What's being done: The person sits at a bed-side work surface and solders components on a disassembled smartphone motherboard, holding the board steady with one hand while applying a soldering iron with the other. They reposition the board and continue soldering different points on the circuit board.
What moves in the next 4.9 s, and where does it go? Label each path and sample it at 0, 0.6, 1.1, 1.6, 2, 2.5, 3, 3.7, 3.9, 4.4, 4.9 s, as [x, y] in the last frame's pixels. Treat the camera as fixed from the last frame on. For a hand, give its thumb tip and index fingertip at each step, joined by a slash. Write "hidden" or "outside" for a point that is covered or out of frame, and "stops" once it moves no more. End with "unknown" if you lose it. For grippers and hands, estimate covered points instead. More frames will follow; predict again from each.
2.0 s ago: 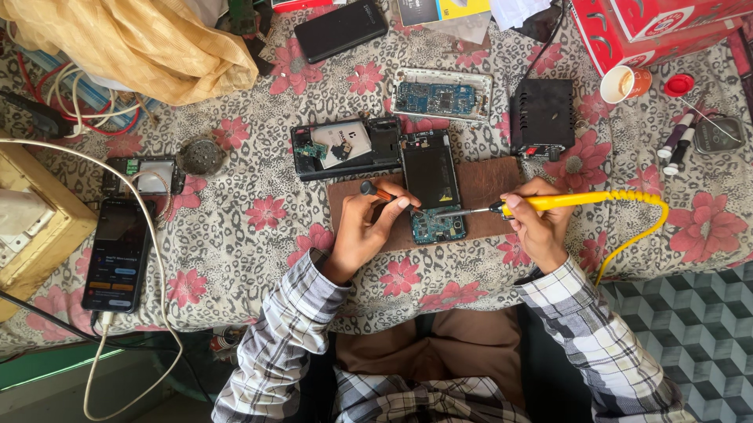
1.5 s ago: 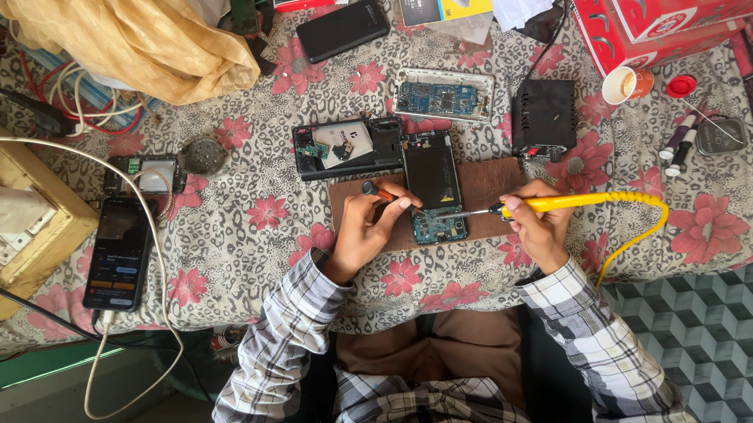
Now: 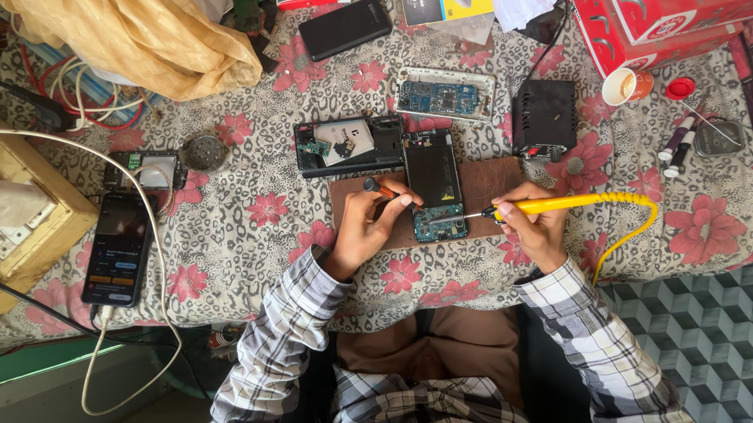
yellow soldering iron: [519, 209] [518, 209] [517, 209] [520, 208] [520, 208] [545, 203] [542, 210] [506, 219] [513, 209] [516, 201] [537, 191]
small orange screwdriver: [391, 194] [390, 194] [390, 194] [391, 194] [389, 194] [383, 196] [380, 189] [367, 190] [343, 186] [350, 185] [405, 219]
opened black smartphone with blue motherboard: [435, 184] [435, 184] [435, 184] [435, 184] [435, 184] [435, 184] [434, 187] [441, 212] [440, 212] [441, 210] [448, 211]
left hand: [407, 197]/[415, 200] [408, 198]/[414, 200] [408, 198]/[414, 200] [407, 198]/[414, 200] [407, 198]/[414, 200] [396, 194]/[407, 197] [394, 187]/[396, 189] [379, 187]/[392, 182] [357, 182]/[374, 179] [360, 184]/[380, 182] [422, 256]/[401, 201]
right hand: [503, 203]/[501, 203] [502, 204]/[499, 203] [503, 204]/[501, 205] [504, 204]/[501, 204] [504, 204]/[501, 204] [535, 193]/[538, 198] [528, 202]/[531, 203] [489, 221]/[482, 213] [495, 207]/[491, 199] [498, 195]/[496, 186] [533, 184]/[532, 179]

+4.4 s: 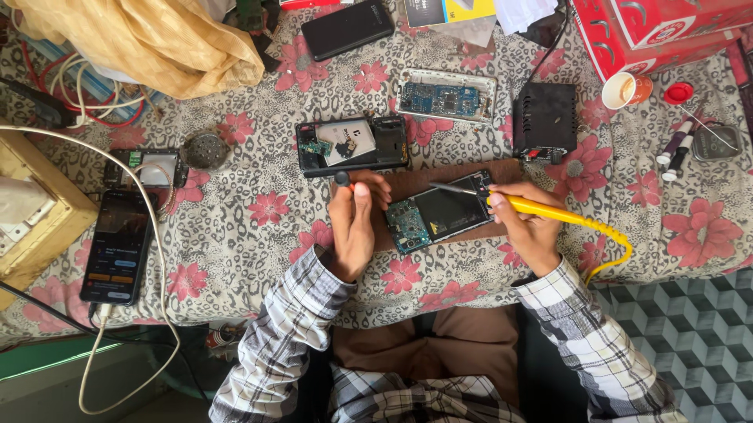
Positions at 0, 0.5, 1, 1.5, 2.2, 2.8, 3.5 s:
yellow soldering iron: [515, 203] [537, 193] [536, 197] [515, 213] [514, 210] [512, 209] [508, 208]
small orange screwdriver: [351, 186] [405, 220] [405, 220] [405, 223] [351, 184] [363, 192] [366, 190]
left hand: [361, 185]/[380, 182] [421, 257]/[401, 202] [416, 243]/[415, 192] [421, 244]/[420, 191] [366, 183]/[380, 183] [385, 188]/[390, 189] [389, 189]/[391, 189]
right hand: [497, 197]/[495, 188] [533, 186]/[532, 181] [532, 188]/[529, 183] [501, 207]/[497, 199] [496, 202]/[493, 198] stops

